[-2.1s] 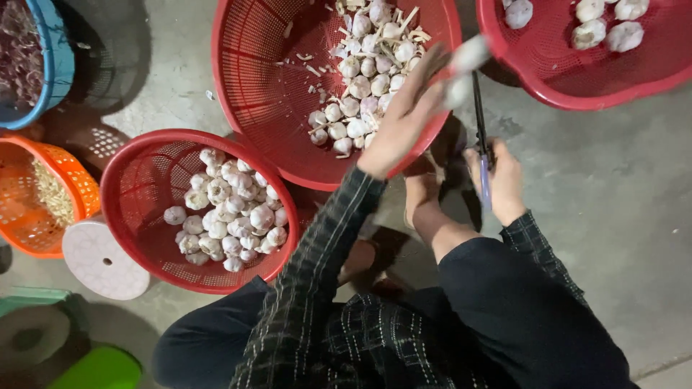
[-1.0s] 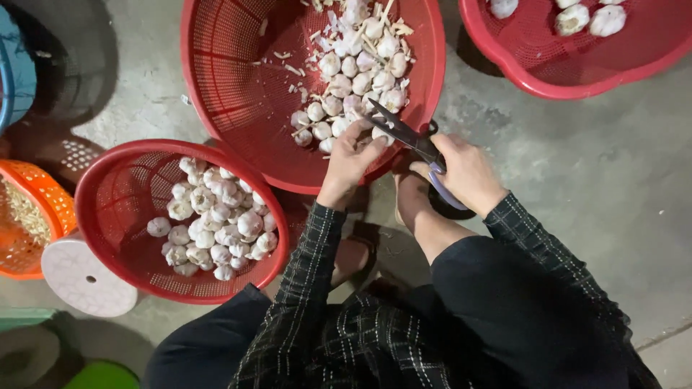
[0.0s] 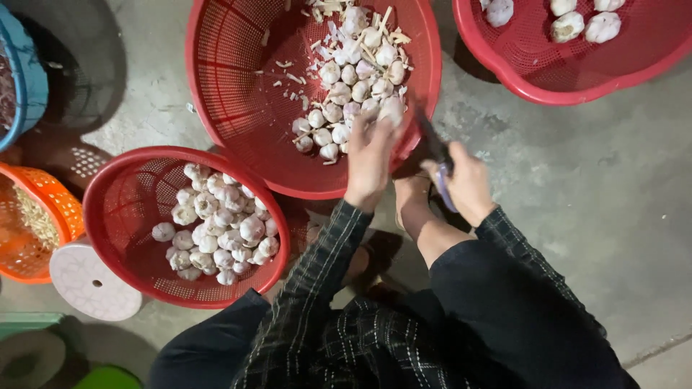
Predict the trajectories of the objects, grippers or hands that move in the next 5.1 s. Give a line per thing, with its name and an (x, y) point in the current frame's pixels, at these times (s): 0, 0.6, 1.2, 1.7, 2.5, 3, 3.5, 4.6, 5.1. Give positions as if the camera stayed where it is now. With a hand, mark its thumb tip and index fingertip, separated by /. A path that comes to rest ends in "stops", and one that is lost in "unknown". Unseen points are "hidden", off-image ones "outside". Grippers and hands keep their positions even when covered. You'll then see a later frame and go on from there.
scissors with purple handle: (437, 151) (463, 150) (421, 154) (418, 158) (413, 131) (541, 87) (401, 155) (421, 153) (416, 157)
white garlic bulb: hidden (366, 39) (378, 124) (376, 140) (386, 150) (559, 22) outside stops
white garlic bulb: hidden hidden hidden hidden hidden hidden (349, 136) (366, 116) (375, 135)
left hand: (392, 121)/(386, 106) (368, 53)/(362, 27) (368, 131)/(370, 105) (371, 142)/(371, 121) (350, 149)/(351, 135) (333, 116)/(327, 100) (354, 145)/(346, 125) (361, 127)/(361, 106) (369, 141)/(374, 126)
right hand: (426, 167)/(441, 156) (452, 165)/(469, 150) (421, 181)/(425, 146) (420, 175)/(426, 160) (373, 160)/(383, 174) (406, 164)/(403, 167) (405, 182)/(408, 143) (413, 192)/(417, 184) (424, 179)/(430, 164)

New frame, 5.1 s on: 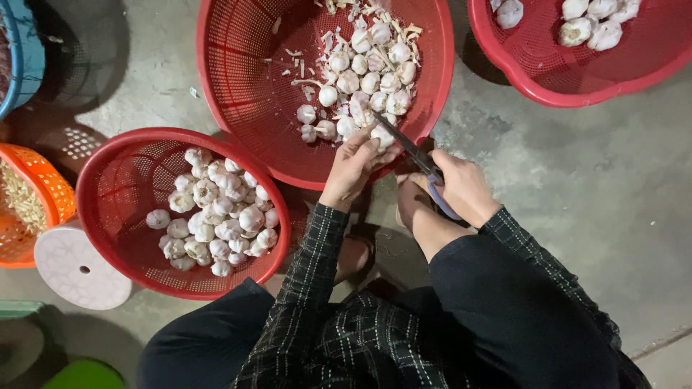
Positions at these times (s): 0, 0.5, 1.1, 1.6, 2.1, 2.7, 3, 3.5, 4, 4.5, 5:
scissors with purple handle: (421, 159) (422, 158) (419, 159) (419, 164) (415, 163) (421, 168) (420, 166) (425, 165) (422, 163) (480, 160) (469, 155)
white garlic bulb: (381, 135) (376, 137) (373, 135) (375, 142) (383, 152) (373, 148) (378, 147) (375, 149) (381, 138) hidden hidden
left hand: (375, 140)/(380, 126) (378, 153)/(365, 126) (376, 149)/(362, 117) (374, 154)/(364, 135) (383, 157)/(376, 142) (355, 143)/(372, 135) (352, 130)/(379, 148) (351, 121)/(377, 158) (364, 110)/(385, 138) (390, 79)/(402, 62) (401, 110)/(401, 80)
right hand: (427, 181)/(434, 166) (432, 181)/(429, 141) (426, 186)/(430, 150) (424, 187)/(430, 165) (421, 191)/(429, 165) (428, 192)/(431, 150) (426, 190)/(430, 153) (434, 187)/(432, 156) (427, 181)/(433, 162) (466, 174)/(483, 158) (467, 183)/(484, 150)

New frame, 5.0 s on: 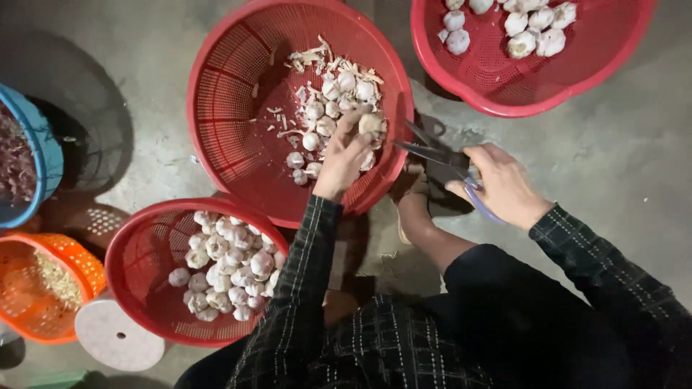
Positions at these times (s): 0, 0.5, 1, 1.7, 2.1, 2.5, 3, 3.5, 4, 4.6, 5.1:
scissors with purple handle: (449, 160) (408, 164) (395, 168) (418, 157) (420, 159) (404, 169) (408, 163) (396, 164) (410, 166) (414, 153) (398, 153)
brownish garlic bulb: (372, 125) (342, 143) (338, 150) (423, 72) (458, 28) stops
white garlic bulb: hidden hidden hidden hidden (373, 87) (357, 134) (349, 140) (352, 134) (355, 130) (468, 46) (468, 46)
white garlic bulb: hidden hidden hidden hidden hidden hidden hidden hidden hidden (339, 97) (359, 137)
left hand: (371, 134)/(367, 107) (334, 144)/(340, 125) (346, 150)/(354, 148) (356, 91)/(355, 72) (362, 111)/(359, 83) (360, 151)/(353, 127) (352, 147)/(353, 134) (350, 149)/(353, 142) (363, 133)/(359, 127) (345, 103)/(340, 84) (371, 150)/(363, 138)
right hand: (452, 187)/(462, 152) (414, 193)/(418, 159) (391, 192)/(403, 169) (410, 174)/(423, 164) (417, 183)/(426, 163) (402, 192)/(415, 166) (407, 187)/(412, 162) (392, 189)/(407, 157) (414, 183)/(417, 169) (413, 174)/(429, 151) (405, 174)/(407, 148)

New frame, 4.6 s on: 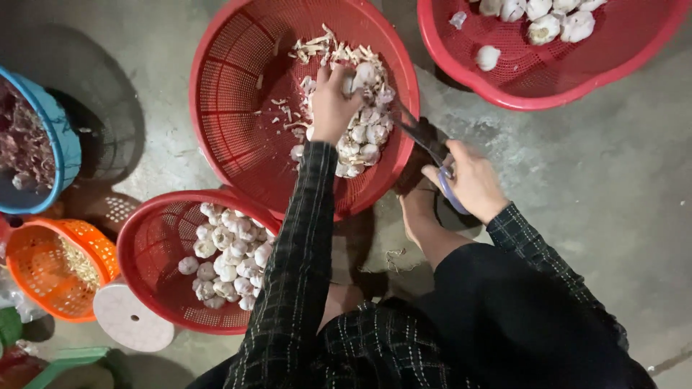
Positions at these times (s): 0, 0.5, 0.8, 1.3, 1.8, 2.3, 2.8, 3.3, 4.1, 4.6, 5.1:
scissors with purple handle: (430, 147) (413, 146) (431, 142) (434, 149) (415, 147) (411, 150) (417, 156) (414, 153) (412, 156) (424, 150) (429, 148)
white garlic bulb: (351, 84) (373, 130) (377, 112) hidden hidden hidden hidden hidden hidden hidden hidden
white garlic bulb: hidden hidden hidden (358, 86) (362, 123) (361, 132) (360, 135) (368, 139) (365, 147) (376, 123) (570, 17)
left hand: (358, 91)/(353, 71) (384, 143)/(377, 131) (389, 125)/(376, 98) (358, 86)/(349, 77) (355, 128)/(355, 124) (361, 133)/(356, 134) (359, 135)/(354, 127) (374, 148)/(362, 124) (378, 155)/(366, 143) (384, 127)/(371, 104) (322, 104)/(320, 90)
right hand: (428, 169)/(446, 145) (420, 169)/(422, 140) (433, 162)/(438, 146) (437, 173)/(445, 142) (412, 172)/(427, 140) (410, 175)/(420, 143) (424, 178)/(427, 154) (416, 178)/(424, 139) (420, 180)/(425, 157) (426, 165)/(432, 147) (431, 173)/(438, 142)

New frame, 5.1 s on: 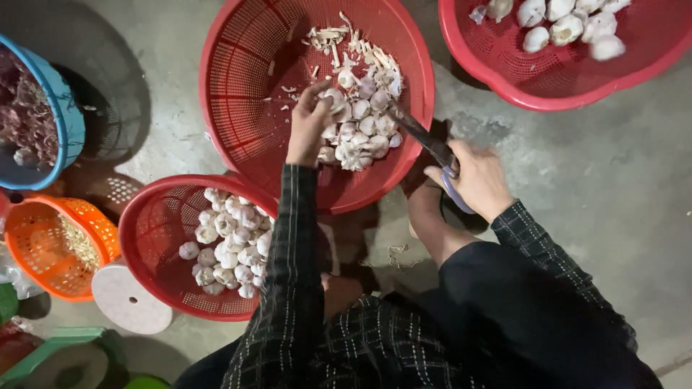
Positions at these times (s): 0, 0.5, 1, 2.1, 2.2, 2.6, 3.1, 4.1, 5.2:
scissors with purple handle: (438, 150) (417, 155) (416, 160) outside outside outside outside (424, 145) (393, 165)
white garlic bulb: (332, 102) (365, 131) (365, 138) hidden hidden hidden hidden hidden hidden
left hand: (333, 101)/(332, 87) (350, 132)/(365, 123) (353, 140)/(352, 136) (386, 120)/(378, 114) (426, 137)/(410, 126) (525, 11)/(509, 19) (464, 27)/(461, 21) (368, 94)/(366, 83) (353, 155)/(344, 128)
right hand: (438, 176)/(447, 145) (414, 181)/(427, 147) (409, 181)/(420, 166) outside outside outside outside (406, 158)/(417, 139) (389, 189)/(400, 155)

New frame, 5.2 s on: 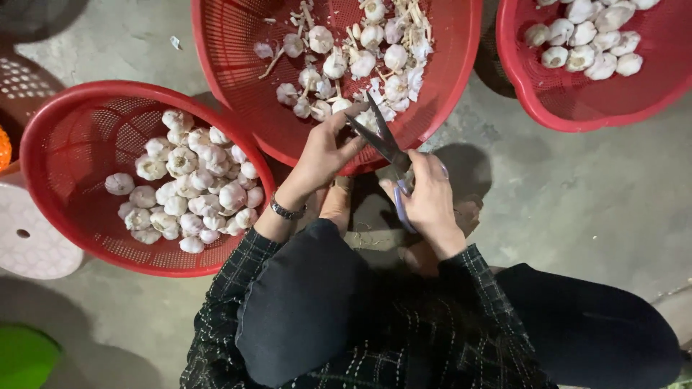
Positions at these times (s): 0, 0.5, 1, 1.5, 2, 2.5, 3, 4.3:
scissors with purple handle: (397, 160) (405, 172) (394, 173) (415, 165) (407, 162) (392, 157) (405, 163) (401, 157)
white garlic bulb: (365, 121) (346, 115) (353, 117) (414, 103) hidden hidden hidden hidden
white garlic bulb: hidden hidden hidden hidden hidden (352, 100) (363, 105) (374, 114)
left hand: (367, 140)/(364, 105) (342, 114)/(346, 95) (350, 120)/(350, 98) (403, 117)/(403, 82) (303, 78)/(307, 65) (355, 115)/(357, 81) (382, 124)/(378, 97) (366, 113)/(365, 97)
right hand: (386, 184)/(407, 151) (390, 183)/(399, 175) (384, 184)/(388, 172) (401, 164)/(405, 166) (394, 174)/(402, 169) (379, 182)/(402, 155) (390, 174)/(408, 176) (385, 176)/(405, 162)

